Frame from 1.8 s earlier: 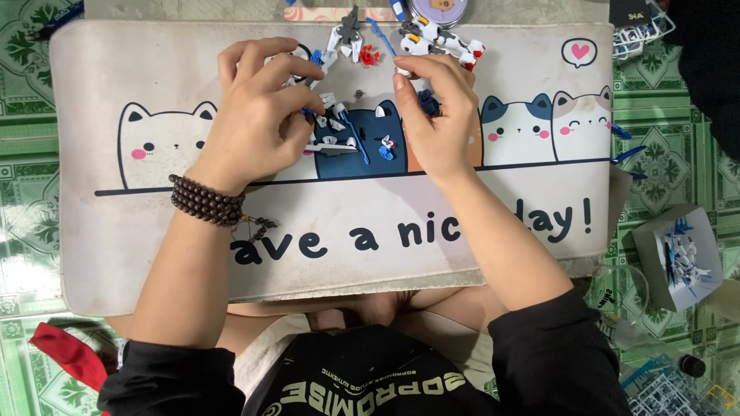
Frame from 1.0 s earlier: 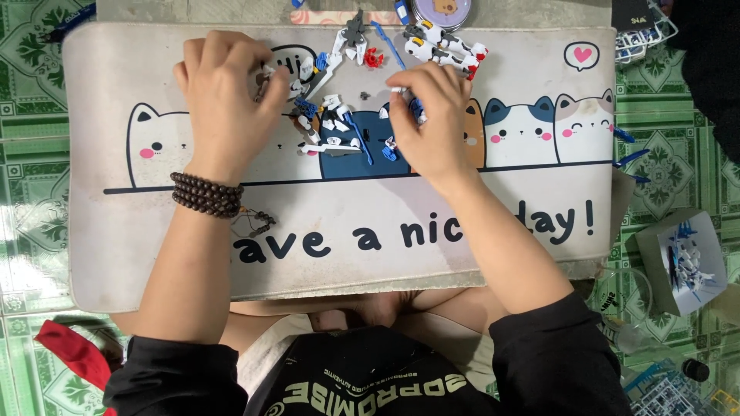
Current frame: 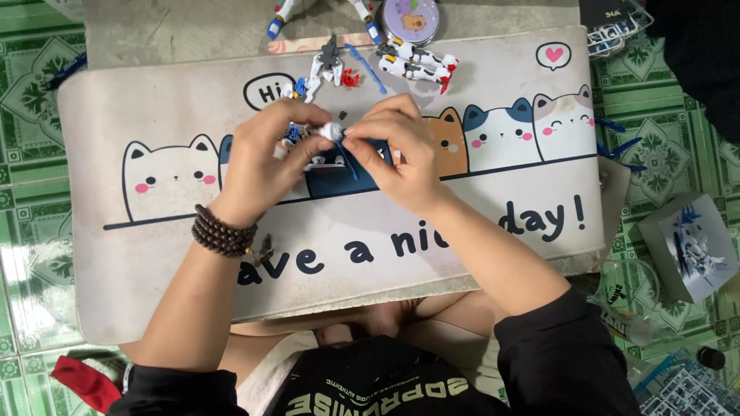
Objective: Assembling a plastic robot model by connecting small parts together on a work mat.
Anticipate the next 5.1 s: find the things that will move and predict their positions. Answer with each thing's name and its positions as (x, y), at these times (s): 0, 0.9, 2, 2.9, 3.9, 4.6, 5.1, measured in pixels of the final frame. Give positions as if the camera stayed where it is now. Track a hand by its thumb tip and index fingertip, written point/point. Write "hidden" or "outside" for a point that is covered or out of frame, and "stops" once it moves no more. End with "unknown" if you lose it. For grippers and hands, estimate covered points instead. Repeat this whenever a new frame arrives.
white robot arm assembly: (324, 132) (335, 134) (334, 133) (337, 134) (334, 128) (341, 136) (343, 138)
small white armor piece: hidden (364, 114) (353, 122) (347, 128) hidden hidden hidden
left hand: (332, 140)/(326, 119) (335, 143)/(335, 124) (338, 145)/(338, 124) (338, 145)/(338, 127) (336, 138)/(334, 123) (339, 137)/(340, 124) (335, 136)/(339, 133)
right hand: (344, 134)/(347, 132) (369, 114)/(368, 104) (357, 123)/(351, 116) (352, 133)/(343, 120) (346, 142)/(339, 119) (349, 141)/(346, 126) (349, 141)/(346, 127)

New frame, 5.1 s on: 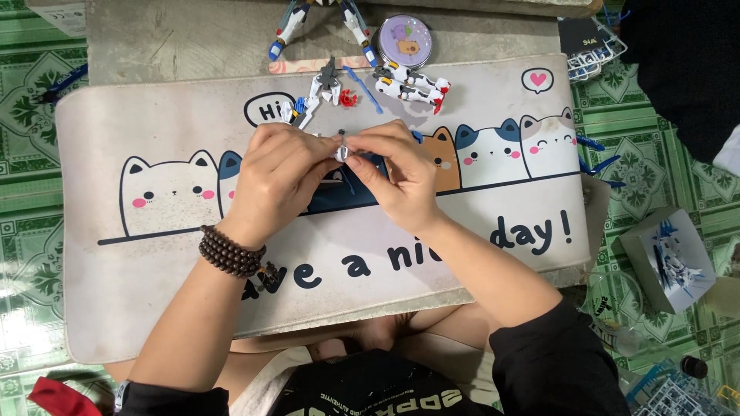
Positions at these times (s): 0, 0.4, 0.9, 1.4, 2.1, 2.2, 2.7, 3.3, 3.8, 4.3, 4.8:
white robot arm assembly: (341, 153) (342, 152) (340, 156) (334, 150) (334, 150) (337, 153) (339, 156) (340, 156) (337, 156) (341, 174) (249, 117)
small white armor piece: hidden (354, 152) (354, 152) (351, 146) (344, 154) hidden hidden hidden hidden hidden (388, 135)
left hand: (333, 151)/(338, 148) (333, 150)/(338, 144) (336, 163)/(340, 146) (331, 156)/(336, 137) (326, 152)/(333, 143) (328, 152)/(336, 145) (331, 155)/(335, 154) (334, 157)/(335, 148) (339, 168)/(342, 147) (339, 182)/(344, 169) (248, 125)/(244, 109)
right hand: (347, 156)/(344, 143) (364, 146)/(351, 148) (367, 147)/(354, 146) (358, 150)/(354, 143) (349, 151)/(354, 128) (347, 151)/(353, 132) (342, 151)/(341, 144) (351, 146)/(347, 146) (333, 171)/(337, 134) (341, 174)/(334, 161) (395, 137)/(386, 131)

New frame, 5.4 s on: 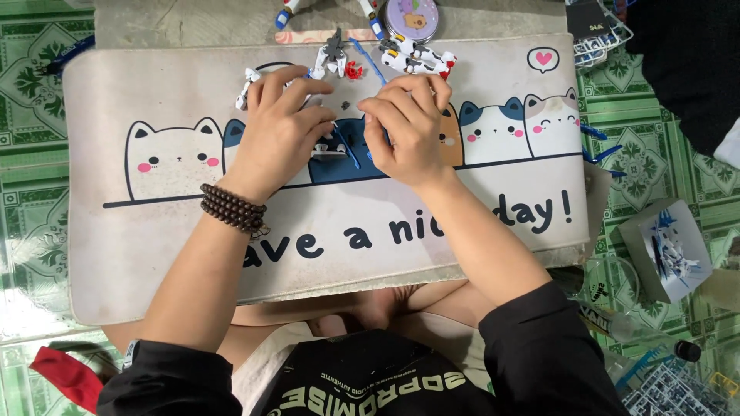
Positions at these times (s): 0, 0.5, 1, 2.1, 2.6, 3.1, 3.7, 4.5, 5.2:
small white armor piece: hidden hidden (344, 112) (387, 88) (414, 68) (387, 81) (380, 105) (364, 118) (364, 120)
long blue plastic rod: (347, 146) (347, 146) (347, 146) (347, 146) (345, 131) hidden hidden hidden hidden
left hand: (329, 124)/(330, 118) (336, 112)/(343, 111) (277, 124)/(299, 130) (317, 114)/(318, 112) (304, 135)/(318, 130) (361, 162)/(375, 143) (351, 126)/(356, 126) (349, 119)/(346, 92) (351, 127)/(342, 85)
right hand: (370, 112)/(360, 108) (343, 123)/(340, 115) (347, 120)/(339, 99) (380, 99)/(387, 78) (402, 81)/(407, 63) (379, 93)/(383, 71) (382, 110)/(368, 92) (363, 126)/(359, 106) (362, 129)/(362, 109)

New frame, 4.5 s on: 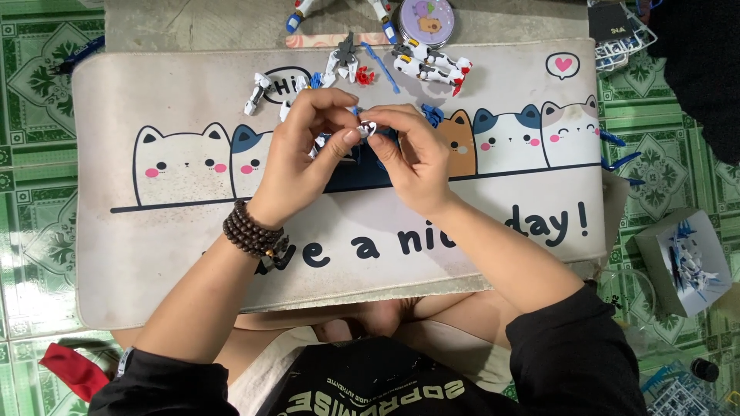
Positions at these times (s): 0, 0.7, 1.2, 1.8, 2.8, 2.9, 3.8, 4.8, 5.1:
small white armor piece: (370, 127) (371, 128) (372, 122) (369, 122) (354, 138) (354, 138) hidden hidden hidden
small white shell piece: (361, 132) (363, 132) (357, 122) (323, 95) hidden hidden hidden hidden hidden
left hand: (355, 128)/(352, 101) (357, 136)/(348, 94) (347, 124)/(350, 108) (315, 100)/(323, 83) (238, 66)/(249, 58) (245, 68)/(255, 63) (278, 91)/(282, 91) (301, 140)/(313, 141) (302, 138)/(303, 142)
right hand: (369, 135)/(365, 115) (368, 137)/(369, 118) (375, 130)/(366, 114) (383, 125)/(366, 110) (355, 149)/(349, 130) (358, 147)/(351, 132) (370, 139)/(357, 126) (361, 149)/(341, 139) (353, 155)/(342, 150)

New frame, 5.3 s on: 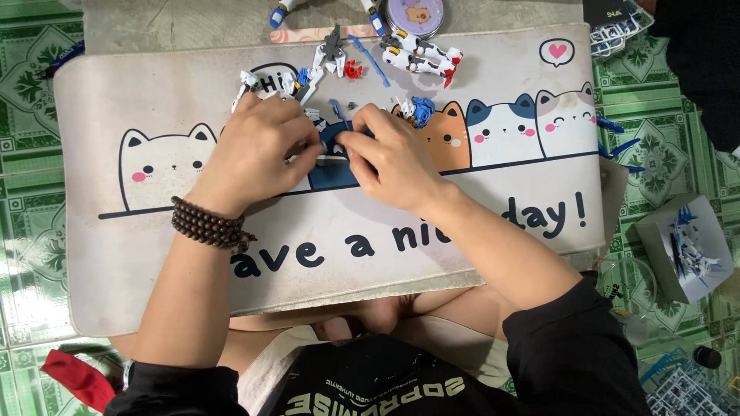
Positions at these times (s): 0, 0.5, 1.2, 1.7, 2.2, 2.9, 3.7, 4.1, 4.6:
small white shell piece: hidden hidden hidden hidden (274, 68) (308, 88) hidden hidden hidden
left hand: (314, 142)/(310, 143) (307, 135)/(306, 128) (304, 126)/(309, 127) (252, 76)/(257, 55) (274, 77)/(267, 55) (305, 101)/(278, 50) (292, 109)/(308, 83) (260, 107)/(290, 95) (274, 108)/(296, 101)
right hand: (348, 143)/(341, 143) (344, 147)/(339, 142) (346, 138)/(335, 123) (345, 148)/(341, 143) (349, 147)/(338, 128) (356, 140)/(357, 99) (355, 137)/(349, 122) (332, 207)/(311, 196) (334, 223)/(317, 216)

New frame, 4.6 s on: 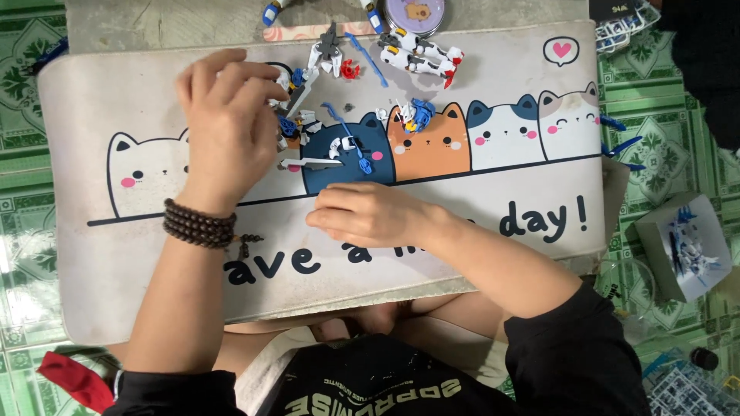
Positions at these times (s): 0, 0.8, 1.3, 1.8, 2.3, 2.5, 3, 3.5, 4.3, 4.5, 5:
white and gray model rifle: (304, 88) (304, 88) (304, 88) (304, 88) (304, 88) (303, 92) (310, 109) stops
left hand: (267, 108)/(289, 101) (266, 94)/(269, 90) (274, 117)/(297, 107) (325, 132)/(323, 124) (272, 98)/(290, 86) (282, 112)/(302, 75) (247, 112)/(275, 115) (235, 111)/(253, 124) (216, 105)/(243, 104) (213, 101)/(242, 95) (213, 98)/(240, 98)
right hand: (330, 227)/(312, 220) (321, 219)/(301, 209) (316, 235)/(305, 228) (317, 236)/(305, 229) (315, 235)/(305, 228) (316, 235)/(304, 228) (317, 231)/(304, 226) (318, 231)/(304, 226) (320, 227)/(306, 224) (320, 227)/(307, 225) (315, 233)/(305, 230)

